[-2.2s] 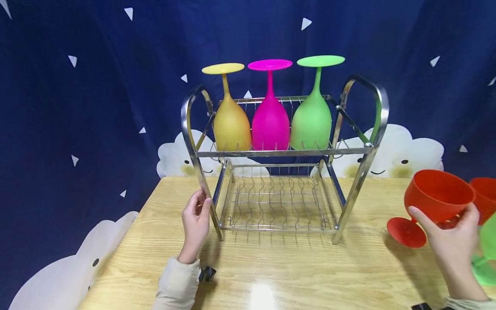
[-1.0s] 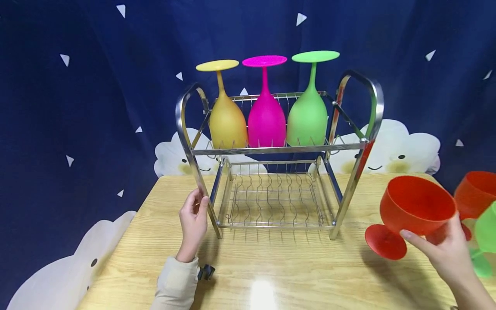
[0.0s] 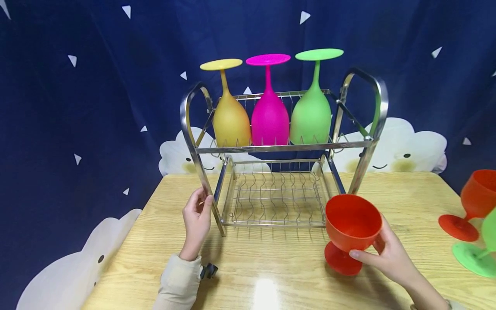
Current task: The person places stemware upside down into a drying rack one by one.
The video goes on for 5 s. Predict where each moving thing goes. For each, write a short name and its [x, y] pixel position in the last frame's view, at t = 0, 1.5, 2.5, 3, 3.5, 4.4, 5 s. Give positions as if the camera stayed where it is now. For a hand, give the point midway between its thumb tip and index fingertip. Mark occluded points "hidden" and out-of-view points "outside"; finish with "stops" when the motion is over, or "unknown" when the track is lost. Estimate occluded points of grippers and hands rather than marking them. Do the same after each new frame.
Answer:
red plastic wine glass: [351, 231] [289, 242] [288, 242] [272, 226] [274, 212] [294, 213] [294, 212]
left hand: [212, 192] [275, 227] [273, 233] [248, 219] [241, 211] [264, 220] [261, 218]
right hand: [356, 229] [288, 242] [299, 233] [328, 216] [316, 218] [300, 213] [300, 208]

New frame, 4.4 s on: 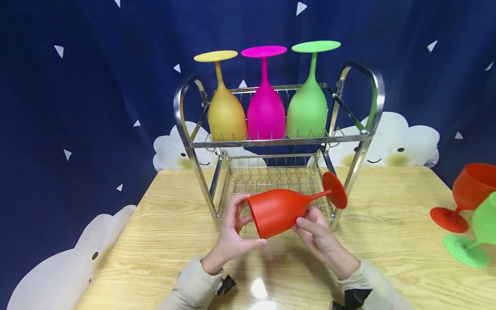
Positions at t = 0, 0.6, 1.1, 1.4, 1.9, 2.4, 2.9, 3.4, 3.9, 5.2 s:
red plastic wine glass: [290, 208] [290, 207] [289, 210] [286, 210] [275, 198] [258, 189] [246, 187] [241, 188] stops
left hand: [261, 215] [258, 213] [222, 201] [203, 189] [205, 182] stops
right hand: [296, 208] [296, 203] [295, 206] [293, 206] [279, 196] [260, 188] [245, 186] [241, 187] [250, 184] [367, 194]

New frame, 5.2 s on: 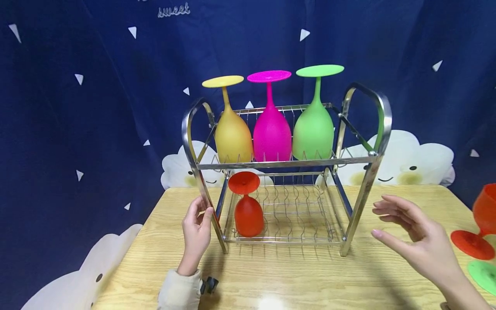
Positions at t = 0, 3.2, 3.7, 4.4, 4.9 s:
green plastic wine glass: [485, 276] hidden hidden [443, 248] [400, 253]

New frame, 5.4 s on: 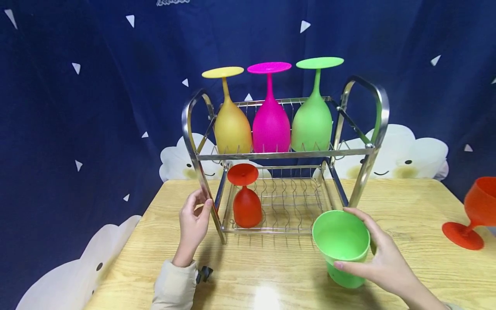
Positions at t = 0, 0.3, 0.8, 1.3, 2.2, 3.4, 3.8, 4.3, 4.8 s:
green plastic wine glass: [343, 245] [325, 245] [309, 244] [308, 245] [295, 222] [304, 227] [304, 229] [302, 224] [298, 207]
left hand: [210, 195] [217, 205] [285, 226] [289, 230] [262, 212] [264, 219] [236, 214] [209, 197] [214, 198]
right hand: [342, 235] [320, 238] [303, 240] [304, 238] [338, 223] [311, 220] [309, 222] [307, 219] [300, 204]

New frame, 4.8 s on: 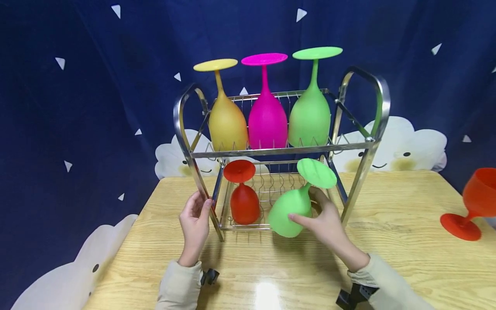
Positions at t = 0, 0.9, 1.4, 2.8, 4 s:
green plastic wine glass: [296, 204] [281, 194] stops
right hand: [299, 200] [282, 191] [283, 191] [362, 212] [482, 200]

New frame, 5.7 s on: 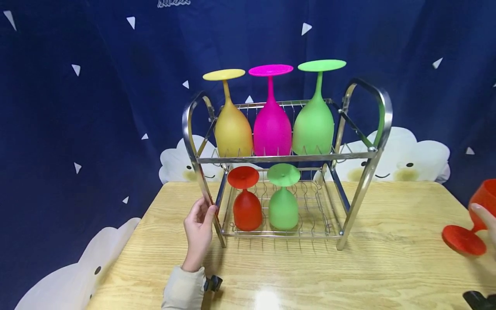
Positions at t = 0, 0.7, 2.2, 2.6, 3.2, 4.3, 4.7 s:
red plastic wine glass: [483, 214] [485, 209] [454, 215] [437, 221] [390, 230] [320, 250] [310, 253]
left hand: [215, 202] [215, 202] [215, 201] [216, 201] [215, 202] [251, 217] [277, 231]
right hand: [493, 200] [495, 199] [474, 210] [442, 218] [395, 228] [319, 247] [308, 253]

